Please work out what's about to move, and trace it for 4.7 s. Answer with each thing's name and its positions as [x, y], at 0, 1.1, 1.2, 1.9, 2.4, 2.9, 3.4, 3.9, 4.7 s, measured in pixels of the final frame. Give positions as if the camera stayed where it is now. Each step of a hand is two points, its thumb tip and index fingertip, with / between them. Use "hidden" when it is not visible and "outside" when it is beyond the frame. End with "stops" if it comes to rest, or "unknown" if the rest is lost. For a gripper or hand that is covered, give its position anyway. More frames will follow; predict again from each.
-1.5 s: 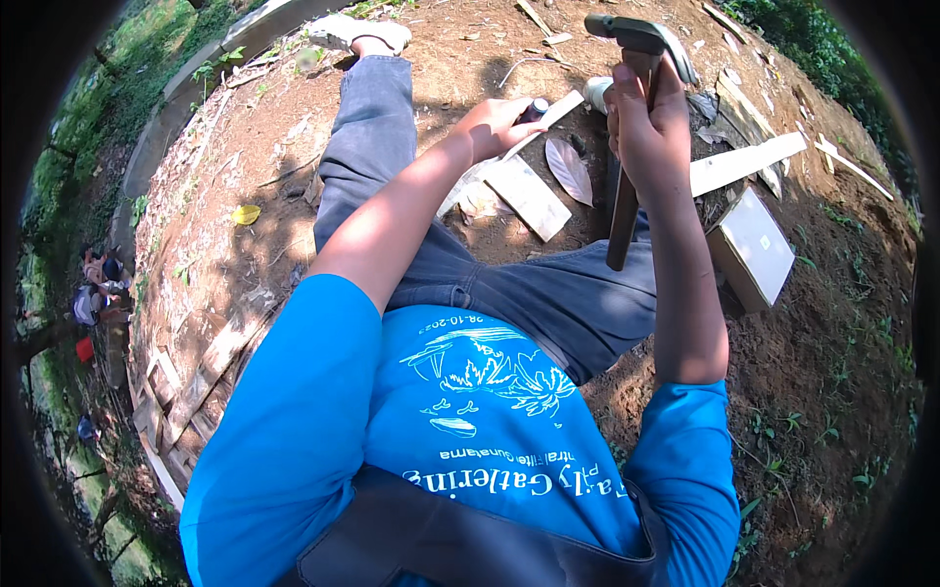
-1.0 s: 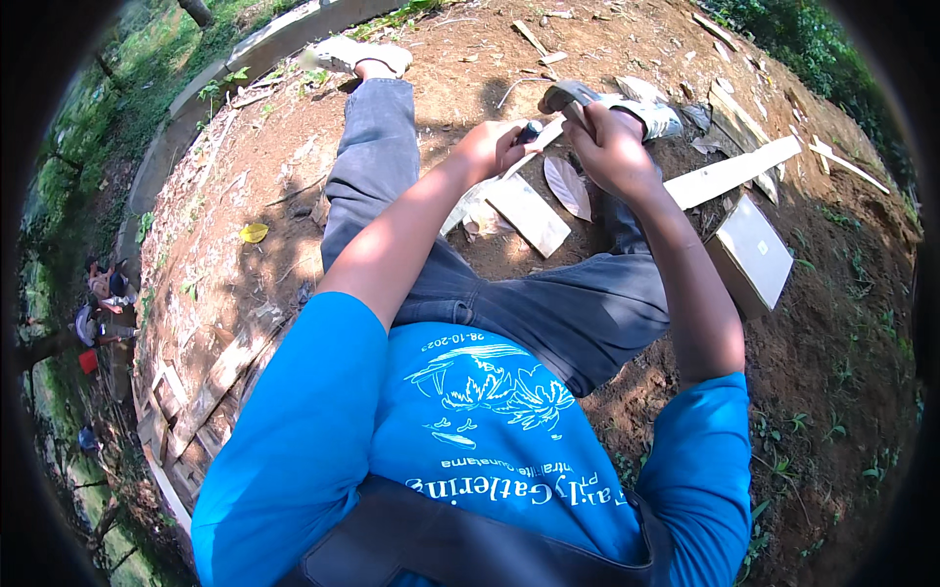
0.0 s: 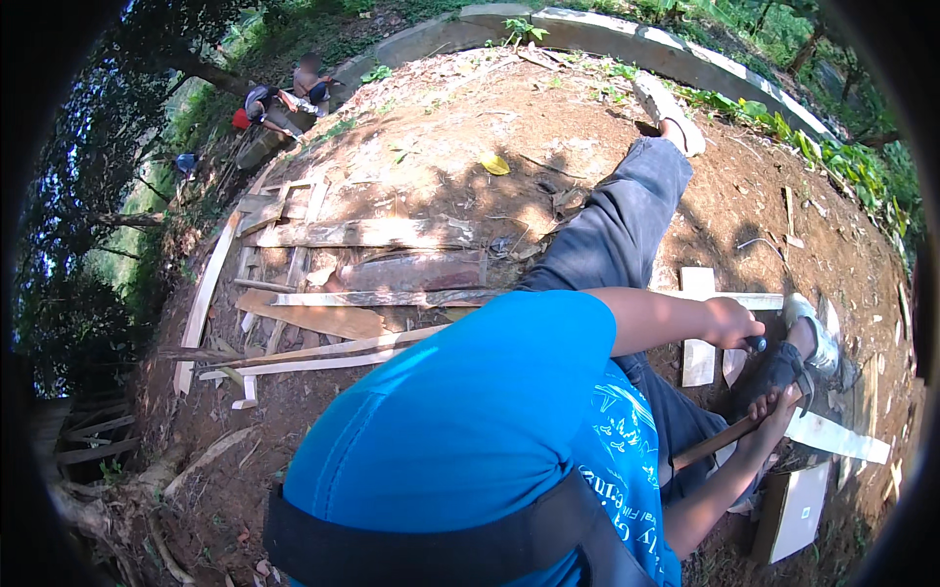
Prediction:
claw hammer with wooden handle: [746, 424] [722, 422] [723, 423] [721, 426] [721, 424] [720, 411] stops
blue-handled chisel: [749, 340] [744, 365] [743, 366] [709, 231] [724, 258] [739, 266] [732, 285] stops
left hand: [745, 351]/[748, 338] [735, 358]/[742, 357] [734, 360]/[740, 358] [723, 231]/[710, 217] [740, 248]/[734, 238] [748, 288]/[749, 276] [736, 306]/[740, 296] stops
right hand: [792, 386]/[784, 391] [763, 387]/[759, 385] [763, 387]/[759, 385] [762, 389]/[758, 387] [758, 386]/[755, 385] [756, 378]/[749, 379] stops

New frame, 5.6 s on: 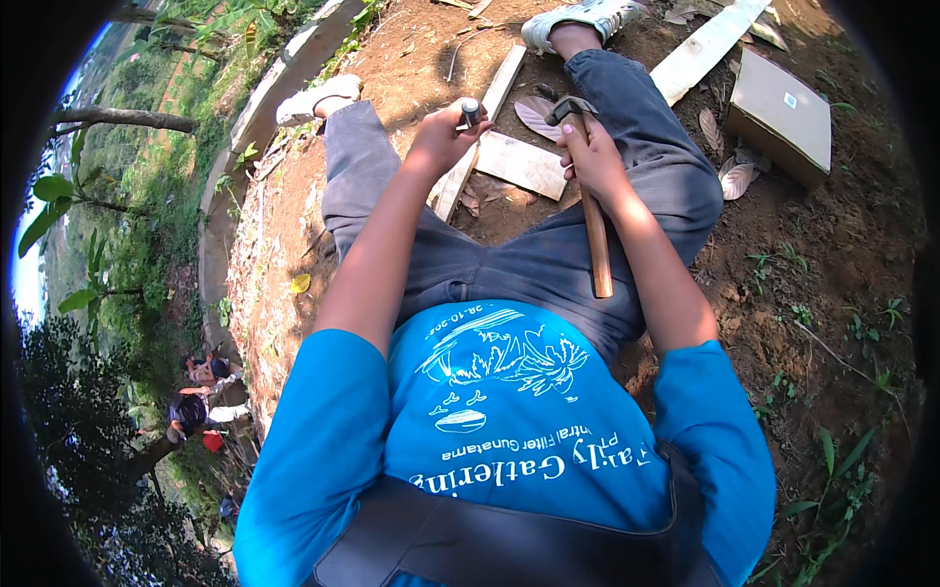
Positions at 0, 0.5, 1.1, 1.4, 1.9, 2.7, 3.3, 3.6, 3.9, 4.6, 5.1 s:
claw hammer with wooden handle: [587, 185] [550, 162] [602, 154] [552, 165] [593, 105] [720, 240] hidden hidden hidden [679, 246] [679, 246]
blue-handled chisel: [468, 117] [502, 118] [483, 119] [508, 116] [491, 120] [420, 117] [526, 77] [560, 91] [551, 77] [520, 74] [530, 70]
left hand: [490, 125]/[480, 116] [518, 128]/[505, 112] [502, 131]/[489, 120] [524, 127]/[514, 110] [505, 136]/[491, 123] [405, 95]/[406, 97] [532, 43]/[517, 42] [488, 129]/[453, 115] [468, 132]/[466, 130] [513, 106]/[512, 113] [525, 108]/[516, 114]
right hand: [562, 123]/[561, 119] [527, 116]/[536, 94] [579, 107]/[578, 92] [523, 132]/[534, 101] [565, 58]/[568, 74] [718, 193]/[725, 186] [514, 102]/[510, 83] [537, 84]/[534, 85] [522, 62]/[525, 81] [490, 68]/[501, 86] [498, 71]/[517, 82]

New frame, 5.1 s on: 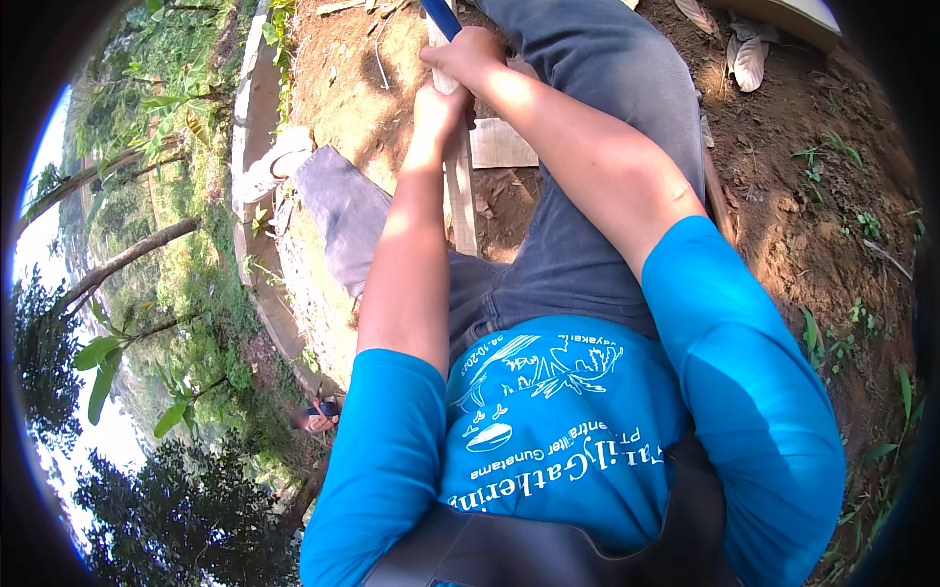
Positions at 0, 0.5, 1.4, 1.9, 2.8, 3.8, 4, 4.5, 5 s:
claw hammer with wooden handle: [715, 191] [715, 191] [715, 191] [715, 191] hidden hidden hidden hidden [732, 167]
blue-handled chisel: [455, 35] [463, 38] [437, 51] [419, 69] [460, 88] [435, 93] [423, 93] [429, 91] [429, 88]
long narrow wooden strip: [457, 144] [459, 145] [471, 137] [455, 142] [462, 143] [436, 193] stops
left hand: [475, 81]/[468, 91] [478, 82]/[473, 91] [483, 214]/[442, 175] [467, 224]/[441, 201] [492, 183]/[469, 177] [444, 100]/[404, 52] [445, 96]/[425, 78] [452, 98]/[434, 82] [461, 85]/[438, 71]
right hand: [421, 57]/[451, 54] [424, 59]/[461, 53] [411, 63]/[422, 55] [402, 78]/[409, 66] [453, 88]/[448, 67] [445, 116]/[442, 96] [444, 117]/[446, 99] [449, 118]/[449, 100] [696, 118]/[698, 108]

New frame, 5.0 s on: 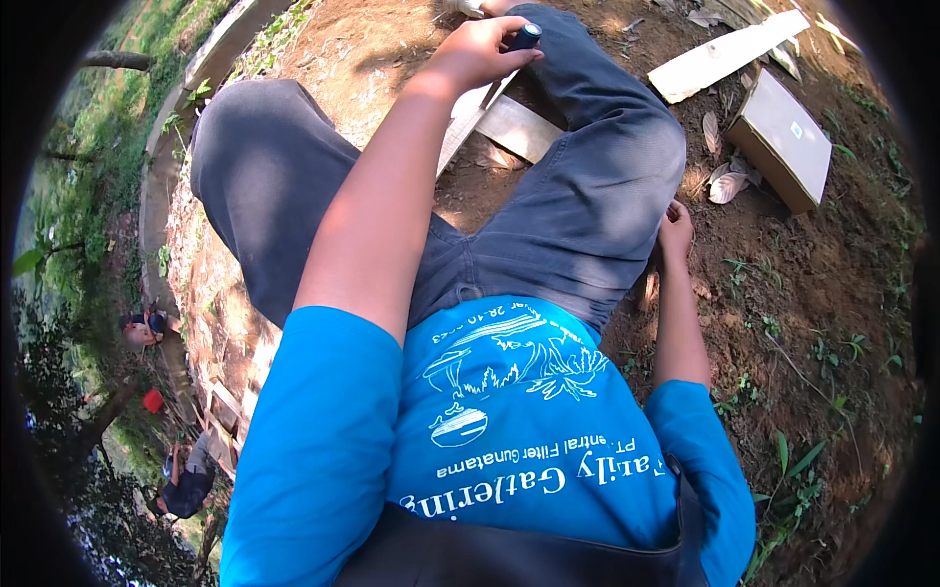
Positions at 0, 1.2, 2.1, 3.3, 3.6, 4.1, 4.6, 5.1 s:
claw hammer with wooden handle: [661, 252] [698, 107] [626, 86] [645, 84] [611, 128] [578, 126] [565, 125] [565, 124]
blue-handled chisel: [515, 44] [508, 43] [513, 53] [530, 43] [514, 50] [501, 66] stops
left hand: [543, 59]/[529, 39] [532, 58]/[523, 39] [533, 64]/[527, 45] [556, 63]/[550, 35] [558, 58]/outside outside/[656, 560] outside/[674, 509] outside/[620, 536]
right hand: [658, 201]/[662, 196] [697, 73]/[671, 79] [591, 46]/[592, 51] [625, 31]/[616, 22] [608, 62]/[596, 51] [574, 77]/[569, 79] [562, 76]/[557, 84] [558, 73]/[554, 79]

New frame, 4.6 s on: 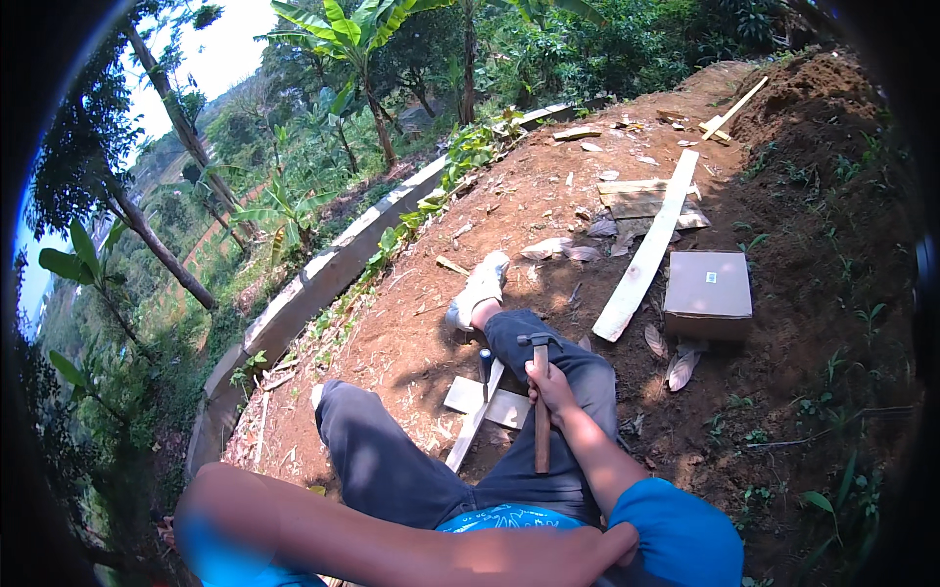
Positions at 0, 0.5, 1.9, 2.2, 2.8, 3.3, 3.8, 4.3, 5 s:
claw hammer with wooden handle: [540, 396] [541, 396] [542, 392] [539, 398] [541, 394] [544, 393] [553, 371] [558, 297] [532, 312]
left hand: outside/[616, 564] outside outside outside [529, 563]/[510, 562] [465, 535]/[481, 548] [512, 367]/[505, 363] stops
right hand: [527, 364]/[528, 370] [524, 363]/[525, 367] [529, 355]/[533, 363] [524, 357]/[528, 365] [530, 357]/[524, 357] [532, 358]/[526, 359] [531, 357]/[533, 351] [531, 293]/[533, 287] [511, 310]/[511, 300]

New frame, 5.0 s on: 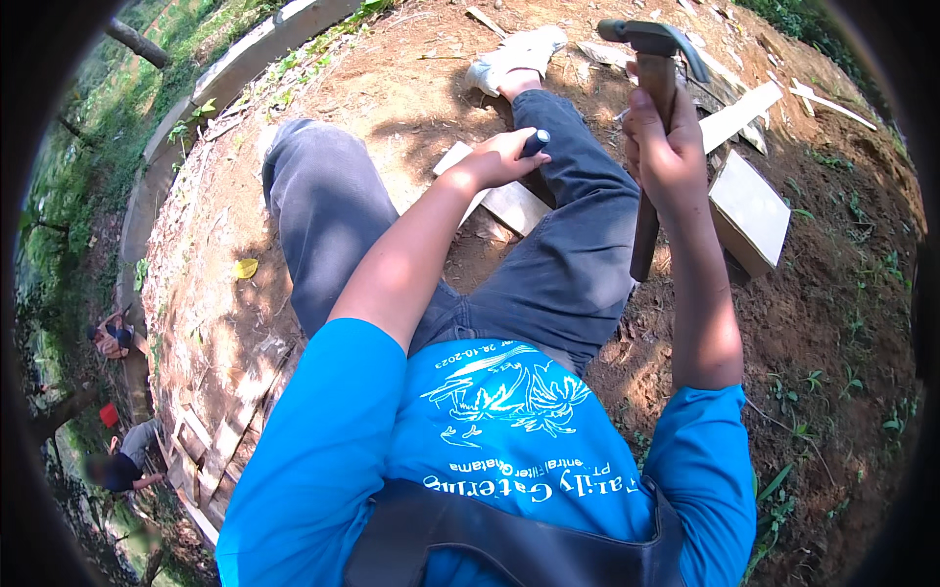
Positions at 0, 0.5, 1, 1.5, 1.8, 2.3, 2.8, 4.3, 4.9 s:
claw hammer with wooden handle: [654, 125] [655, 154] [609, 175] [699, 139] [653, 142] [665, 166] [672, 130] [706, 120] [636, 157]
right hand: [632, 107]/[628, 93] [638, 129]/[643, 125] [591, 142]/[596, 135] [649, 109]/[647, 119] [622, 105]/[624, 117] [641, 129]/[636, 128] [653, 97]/[646, 90] [667, 89]/[658, 77] [619, 134]/[620, 145]

